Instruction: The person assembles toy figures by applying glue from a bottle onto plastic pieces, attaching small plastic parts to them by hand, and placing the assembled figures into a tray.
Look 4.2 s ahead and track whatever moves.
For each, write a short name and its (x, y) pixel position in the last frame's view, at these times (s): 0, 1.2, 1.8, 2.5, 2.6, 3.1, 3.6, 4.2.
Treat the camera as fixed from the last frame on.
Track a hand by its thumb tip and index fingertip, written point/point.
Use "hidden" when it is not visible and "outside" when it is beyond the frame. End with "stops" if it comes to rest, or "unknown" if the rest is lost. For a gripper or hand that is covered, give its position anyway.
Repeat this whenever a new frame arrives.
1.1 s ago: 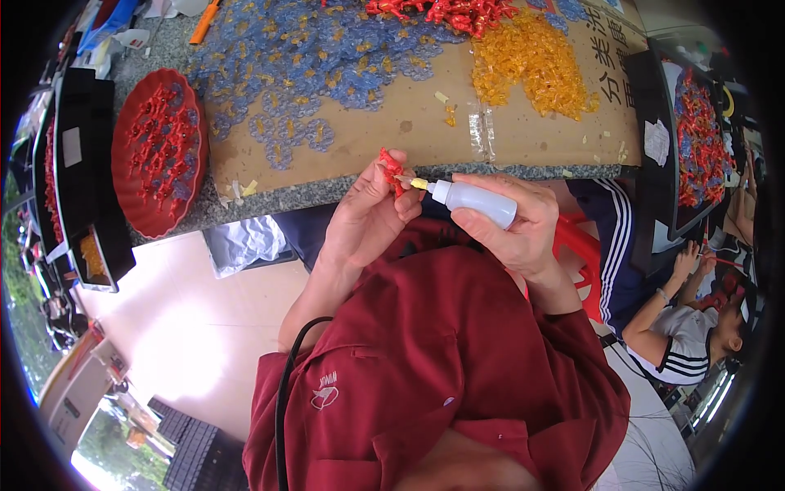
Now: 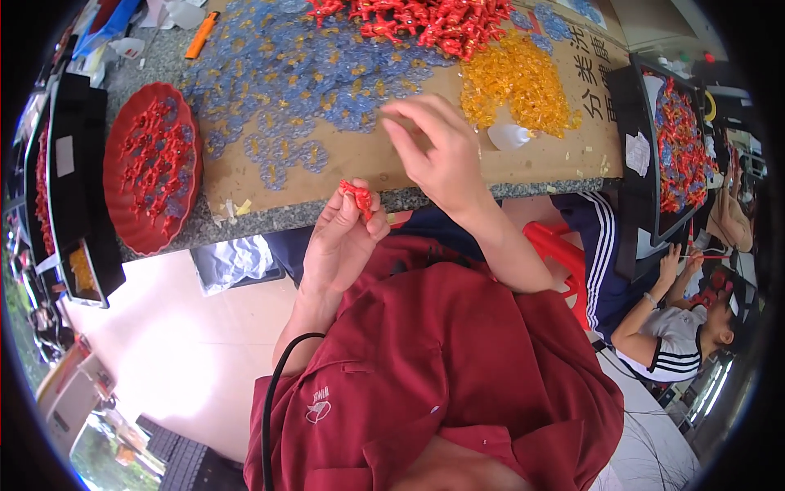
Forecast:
red plastic toy figure: (359, 198) (391, 202) (400, 207) (396, 228) (398, 229) (395, 241) stops
translucent blue plastic base with amber piece: hidden (423, 196) (422, 209) (419, 236) (419, 241) (416, 253) (413, 262) (413, 260)
left hand: (343, 198)/(363, 183) (383, 207)/(382, 190) (387, 208)/(390, 200) (397, 248)/(387, 221) (397, 249)/(389, 224) (402, 253)/(395, 239) (403, 264)/(396, 246) (399, 263)/(391, 246)
right hand: (395, 123)/(396, 107) (423, 217)/(423, 178) (420, 228)/(418, 188) (419, 248)/(421, 217) (421, 248)/(423, 224) (417, 267)/(421, 239) (415, 275)/(422, 249) (414, 271)/(423, 245)

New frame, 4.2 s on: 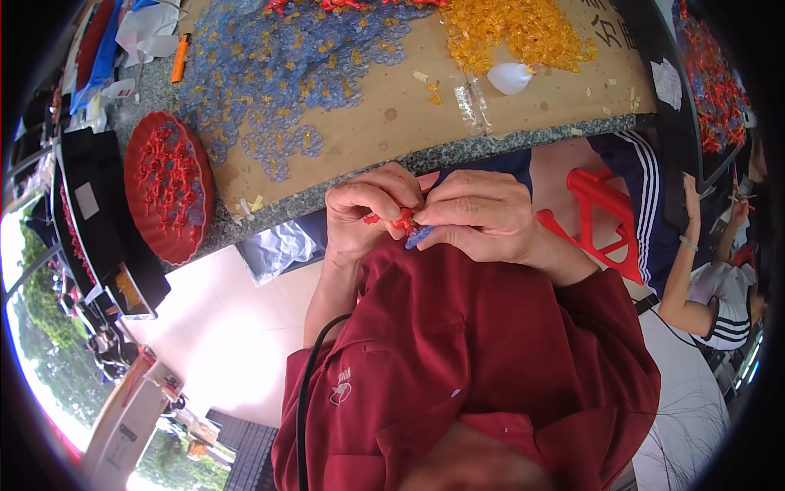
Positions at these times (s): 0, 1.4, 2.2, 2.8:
white glue bottle with yellow nozzle: (508, 77) (508, 77) (513, 95) (461, 160)
red plastic toy figure: hidden hidden (313, 24) (358, 158)
left hand: (404, 240)/(393, 223) (234, 116)/(218, 107) (318, 35)/(305, 10) (350, 167)/(345, 151)
right hand: (424, 245)/(424, 218) (526, 116)/(547, 89) (493, 109)/(509, 69) (438, 175)/(440, 133)

